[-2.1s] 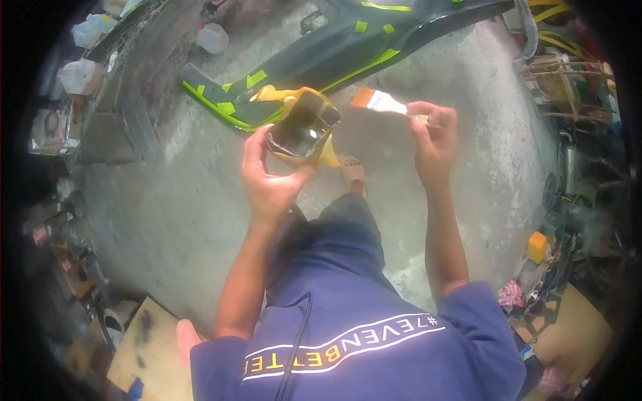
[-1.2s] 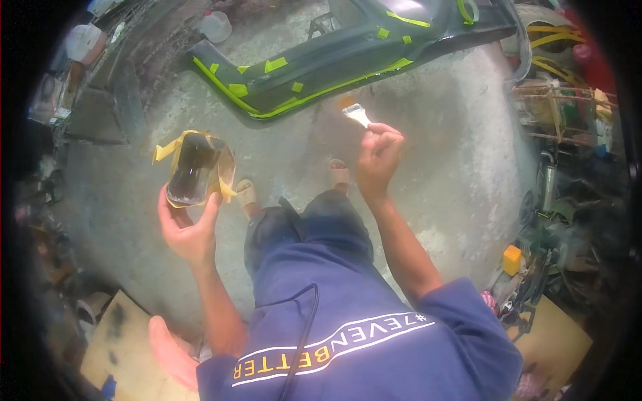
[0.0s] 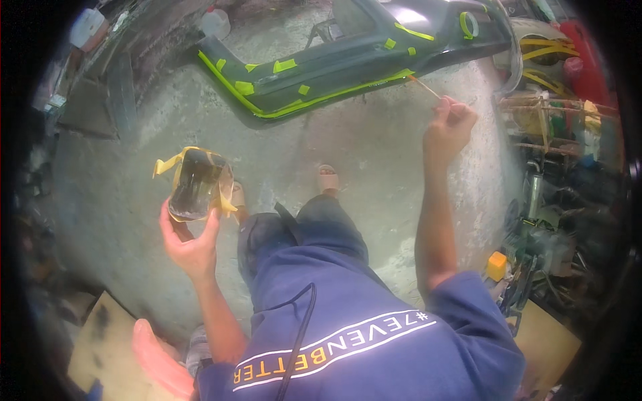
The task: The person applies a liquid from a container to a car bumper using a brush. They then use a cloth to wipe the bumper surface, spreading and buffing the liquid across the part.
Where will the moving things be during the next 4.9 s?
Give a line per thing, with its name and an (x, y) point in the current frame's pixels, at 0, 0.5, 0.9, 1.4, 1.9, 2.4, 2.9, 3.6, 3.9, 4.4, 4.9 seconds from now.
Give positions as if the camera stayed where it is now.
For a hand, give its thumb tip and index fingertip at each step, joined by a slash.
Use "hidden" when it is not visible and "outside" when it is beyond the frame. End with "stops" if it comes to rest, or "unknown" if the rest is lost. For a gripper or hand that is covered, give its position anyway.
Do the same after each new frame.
small cut plastic container with yellow tape: (200, 184) (210, 182) (199, 188) (182, 195) (190, 194) (203, 185) (367, 141) (89, 173) (65, 124) (95, 20) (122, 3)
paintbrush with orange bristles: (428, 89) (330, 120) (431, 93) (320, 119) (345, 118) (407, 96) (365, 114) (404, 30) (122, 16) hidden hidden
left hand: (213, 211)/(173, 195) (214, 210)/(171, 192) (211, 211)/(170, 194) (198, 216)/(156, 202) (206, 214)/(163, 199) (201, 214)/(157, 198) (279, 192)/(215, 179) (135, 185)/(105, 192) (102, 138)/(81, 136) (116, 35)/(101, 34) (129, 23)/(116, 29)
right hand: (443, 101)/(452, 105) (322, 136)/(329, 140) (440, 102)/(441, 107) (333, 125)/(337, 128) (337, 137)/(336, 137) (423, 103)/(423, 106) (356, 140)/(356, 142) (429, 36)/(437, 38) (138, 9)/outside unknown

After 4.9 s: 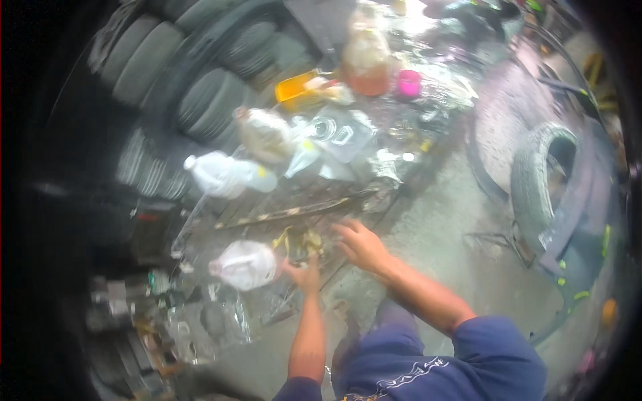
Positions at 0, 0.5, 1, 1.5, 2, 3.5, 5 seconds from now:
rectangular metal can: (341, 138) (341, 138) (341, 138) (341, 138) (341, 138) (341, 138) (340, 120)
left hand: (314, 254)/(290, 253) (316, 252)/(291, 246) (301, 250)/(282, 244) (327, 298)/(322, 302) (310, 322)/(306, 323) (360, 146)/(357, 126) (310, 98)/(307, 97)
right hand: (341, 245)/(336, 226) (410, 275)/(410, 265) (403, 388)/(406, 391) (417, 400)/(417, 400) (437, 367)/(442, 363) (389, 129)/(390, 127) (343, 155)/(372, 125)

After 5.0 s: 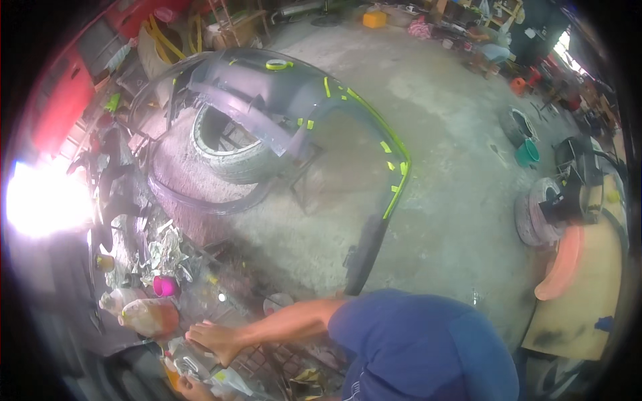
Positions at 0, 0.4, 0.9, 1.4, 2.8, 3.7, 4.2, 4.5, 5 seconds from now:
rectangular metal can: (193, 361) (222, 321) (241, 285) (242, 279) (227, 283) (213, 333) (204, 352) (206, 348) (212, 335)
small crumpled white cloth: hidden hidden hidden hidden hidden (241, 332) (199, 365) outside (241, 371)
left hand: (185, 371)/(185, 372) (208, 354)/(201, 352) (229, 328)/(224, 323) (224, 323)/(224, 312) (224, 330)/(224, 317) (241, 333)/(241, 323) (205, 370)/(203, 371) outside/(202, 400) (246, 385)/(241, 361)
right hand: (220, 360)/(193, 338) (218, 352)/(187, 328) (221, 318)/(207, 300) (227, 318)/(214, 302) (230, 340)/(197, 315) (232, 333)/(203, 308) (216, 340)/(195, 331) (225, 348)/(199, 327) (393, 300)/(381, 294)

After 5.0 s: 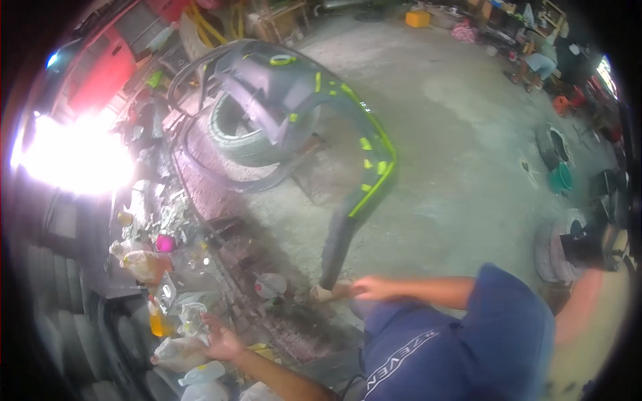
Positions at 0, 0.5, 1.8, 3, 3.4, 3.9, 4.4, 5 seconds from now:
small crumpled white cloth: (195, 322) (354, 203) hidden (371, 49) (347, 73) (358, 112) (367, 129) (356, 115)
left hand: (193, 334)/(199, 315) (352, 214)/(348, 210) (376, 125)/(378, 128) (446, 181)/(446, 188) (420, 185)/(418, 184) (356, 157)/(349, 171) (337, 139)/(350, 152) (338, 137)/(349, 150)
right hand: (357, 301)/(349, 292) (474, 219)/(472, 212) (489, 90)/(486, 91) (369, 45)/(364, 50) (353, 64)/(344, 67) (358, 101)/(357, 110) (372, 119)/(369, 124) (363, 103)/(358, 108)

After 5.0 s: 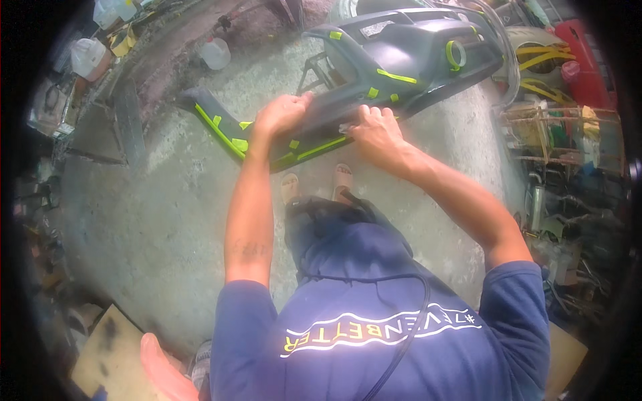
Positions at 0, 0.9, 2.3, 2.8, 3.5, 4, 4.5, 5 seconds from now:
small crumpled white cloth: (347, 129) (414, 127) (336, 134) (419, 105) (410, 119) (408, 117) hidden hidden
right hand: (363, 142)/(360, 136) (425, 131)/(429, 126) (348, 149)/(345, 140) (433, 112)/(430, 92) (412, 116)/(413, 106) (407, 120)/(410, 108) (378, 133)/(372, 125) (304, 162)/(304, 155)

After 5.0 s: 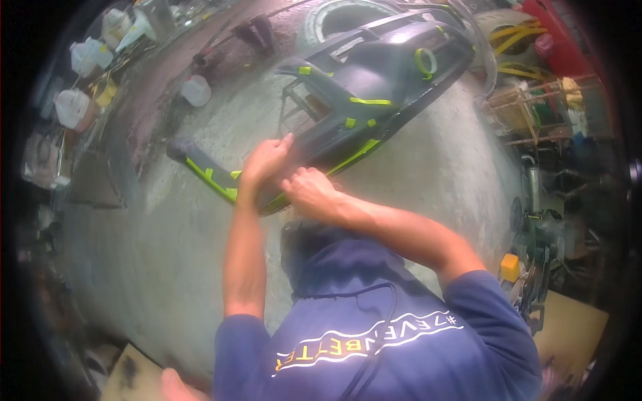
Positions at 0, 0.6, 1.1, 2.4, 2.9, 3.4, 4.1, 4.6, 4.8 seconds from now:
small cut plastic container with yellow tape: (104, 91) (104, 91) (104, 91) (104, 91) (104, 91) (101, 92) (84, 115) (94, 209) (116, 241)
paintbrush with orange bristles: hidden hidden hidden hidden hidden (110, 84) (86, 105) (95, 202) (110, 240)
left hand: (291, 136)/(284, 153) (292, 136)/(288, 155) (273, 148)/(267, 149) (185, 318)/(167, 317) (129, 191)/(124, 194) (117, 99)/(103, 108) (98, 126)/(90, 122) (116, 222)/(112, 192) (136, 246)/(127, 215)
right hand: (295, 195)/(294, 188) (375, 146)/(363, 136) (471, 157)/(473, 146) (310, 84)/(291, 37) (152, 89)/(149, 81) (116, 84)/(114, 83) (85, 120)/(87, 115) (98, 216)/(94, 207) (112, 247)/(112, 238)

